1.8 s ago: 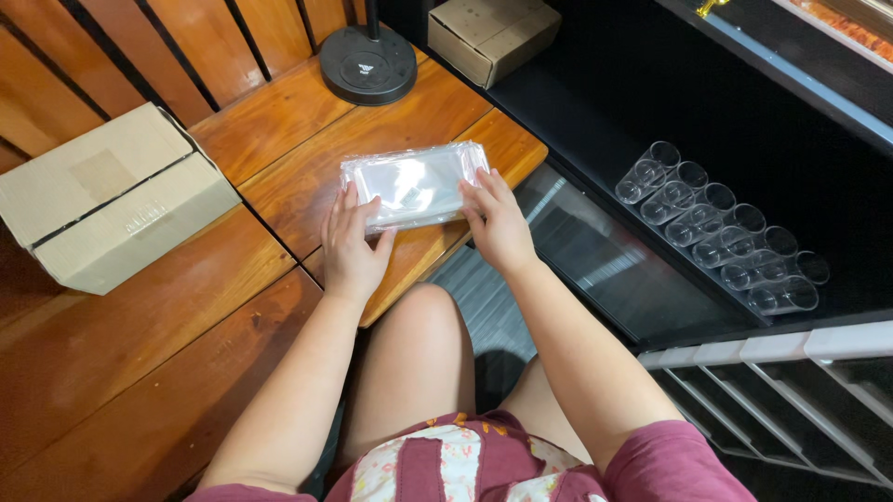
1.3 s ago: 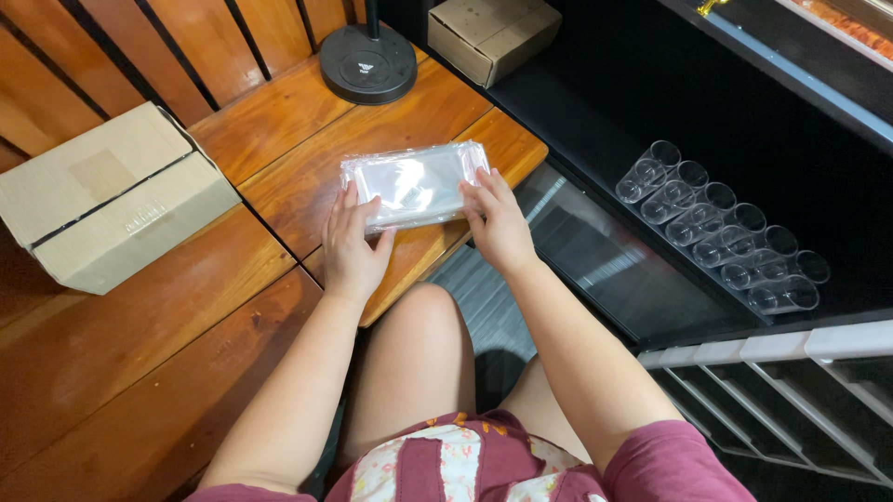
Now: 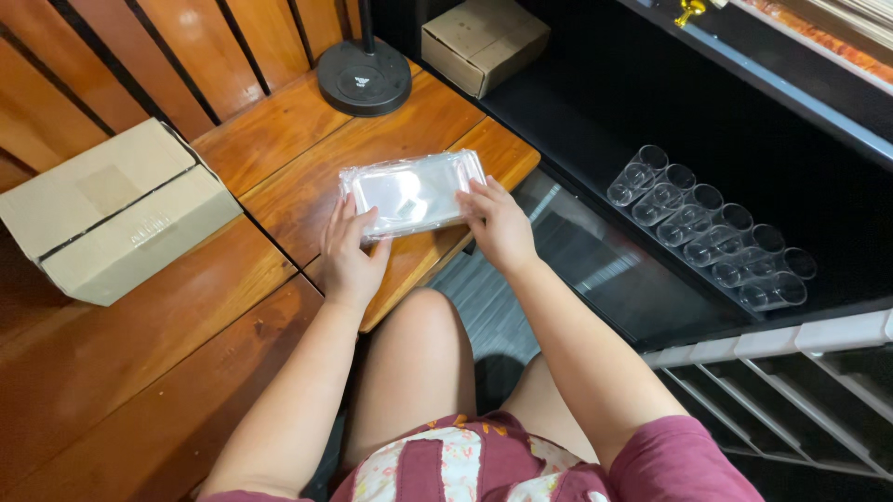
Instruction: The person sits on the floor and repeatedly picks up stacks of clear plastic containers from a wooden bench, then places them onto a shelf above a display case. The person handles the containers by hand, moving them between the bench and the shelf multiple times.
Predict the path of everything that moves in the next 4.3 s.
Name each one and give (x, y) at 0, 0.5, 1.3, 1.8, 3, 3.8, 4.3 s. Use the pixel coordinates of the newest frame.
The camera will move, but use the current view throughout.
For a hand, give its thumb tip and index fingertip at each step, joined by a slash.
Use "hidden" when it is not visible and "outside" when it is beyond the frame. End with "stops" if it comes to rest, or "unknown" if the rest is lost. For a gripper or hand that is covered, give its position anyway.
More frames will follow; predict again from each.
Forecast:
pack of clear plastic bags: (413, 194) (414, 191) (457, 155) (712, 17) outside outside outside
left hand: (390, 235)/(376, 213) (391, 236)/(381, 213) (415, 197)/(411, 179) (591, 73)/(601, 43) outside outside (646, 122)/(670, 73)
right hand: (464, 215)/(458, 195) (467, 212)/(468, 195) (509, 176)/(519, 151) (755, 82)/(805, 41) outside outside (747, 119)/(771, 99)

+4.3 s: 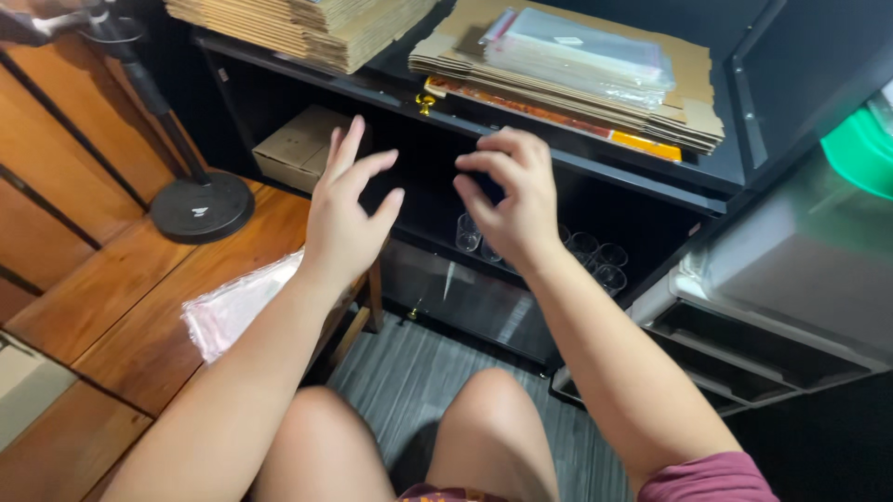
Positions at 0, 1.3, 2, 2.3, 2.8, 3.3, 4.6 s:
left hand: (396, 194)/(395, 156) (256, 343)/(238, 324) (245, 343)/(232, 323) (241, 344)/(227, 324) (244, 343)/(228, 324) (242, 345)/(227, 324) (223, 352)/(210, 332)
right hand: (458, 176)/(460, 160) (314, 307)/(305, 275) (311, 309)/(308, 284) (318, 306)/(309, 285) (314, 308)/(306, 286) (314, 307)/(307, 288) (303, 316)/(299, 297)

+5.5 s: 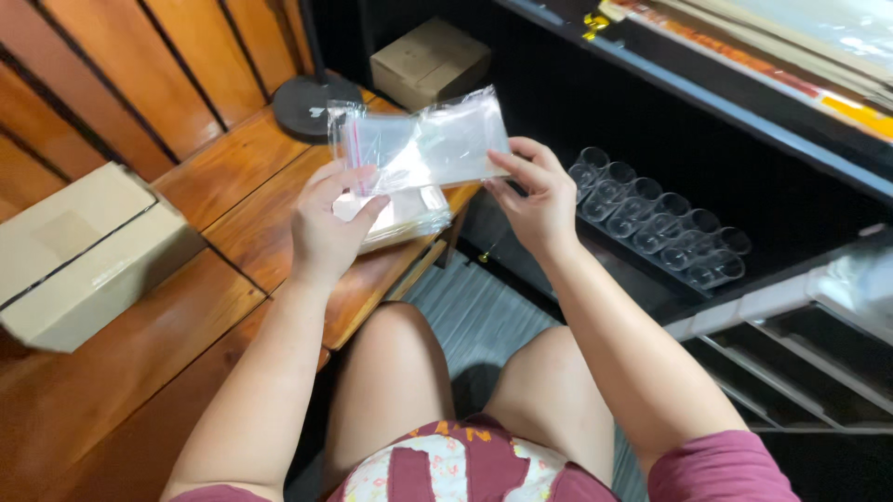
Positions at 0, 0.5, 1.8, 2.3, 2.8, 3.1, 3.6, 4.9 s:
pack of clear plastic bags: (423, 145) outside outside outside outside outside outside hidden
pack of clear plastic bags: (405, 212) (405, 212) (405, 212) (405, 212) (405, 212) (405, 212) (405, 212) (361, 205)
left hand: (386, 197)/(370, 171) (590, 40)/outside outside outside (506, 174)/(506, 146) (393, 227)/(392, 211) (344, 254)/(330, 233) (346, 254)/(323, 228)
right hand: (487, 179)/(495, 149) (749, 64)/(801, 15) outside outside (595, 184)/(604, 163) (528, 223)/(530, 211) (462, 230)/(459, 216) (435, 230)/(431, 206)

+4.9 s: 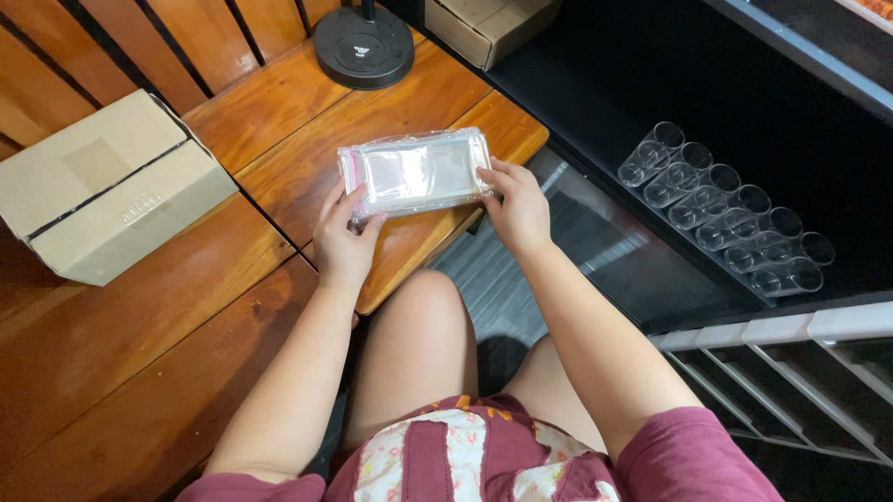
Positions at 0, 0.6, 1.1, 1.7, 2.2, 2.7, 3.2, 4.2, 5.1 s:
pack of clear plastic bags: (416, 172) (416, 171) (418, 171) (416, 172) (416, 171) (416, 171) (417, 171) (555, 39) outside
left hand: (385, 217)/(364, 186) (386, 216)/(364, 175) (386, 216)/(366, 180) (386, 217)/(366, 180) (386, 218)/(366, 179) (386, 218)/(366, 178) (386, 217)/(366, 179) (464, 90)/(437, 23) outside
right hand: (481, 199)/(480, 173) (473, 201)/(478, 177) (476, 200)/(479, 177) (477, 200)/(478, 177) (477, 200)/(479, 178) (478, 200)/(478, 176) (479, 200)/(480, 177) (626, 100)/(656, 65) outside

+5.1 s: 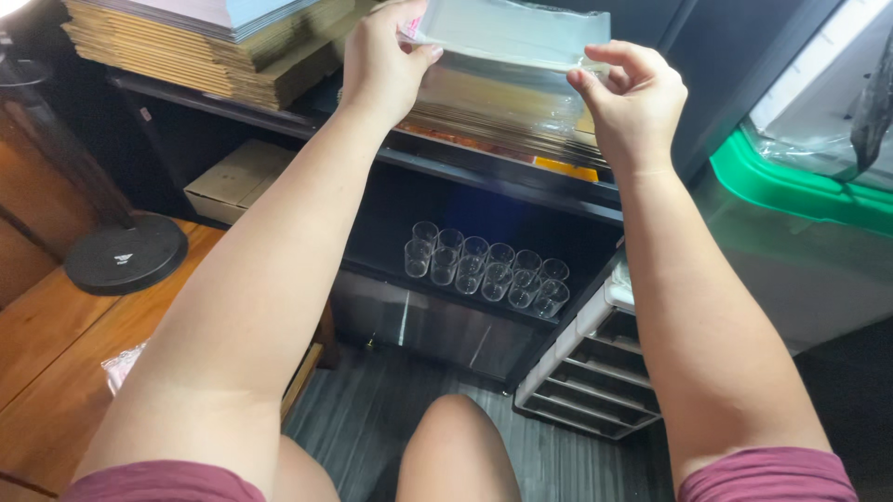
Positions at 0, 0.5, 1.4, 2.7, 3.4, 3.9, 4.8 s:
pack of clear plastic bags: (509, 36) (508, 47) (505, 73) (503, 104) hidden hidden hidden
left hand: (438, 49)/(428, 3) (442, 58)/(439, 21) (449, 90)/(445, 58) (160, 393)/(141, 383) (183, 401)/(138, 381) (177, 401)/(139, 381) (174, 403)/(139, 382)
right hand: (569, 67)/(588, 52) (562, 79)/(576, 66) (561, 100)/(567, 90) (307, 296)/(303, 291) (256, 353)/(256, 316) (267, 348)/(261, 317) (266, 348)/(260, 316)

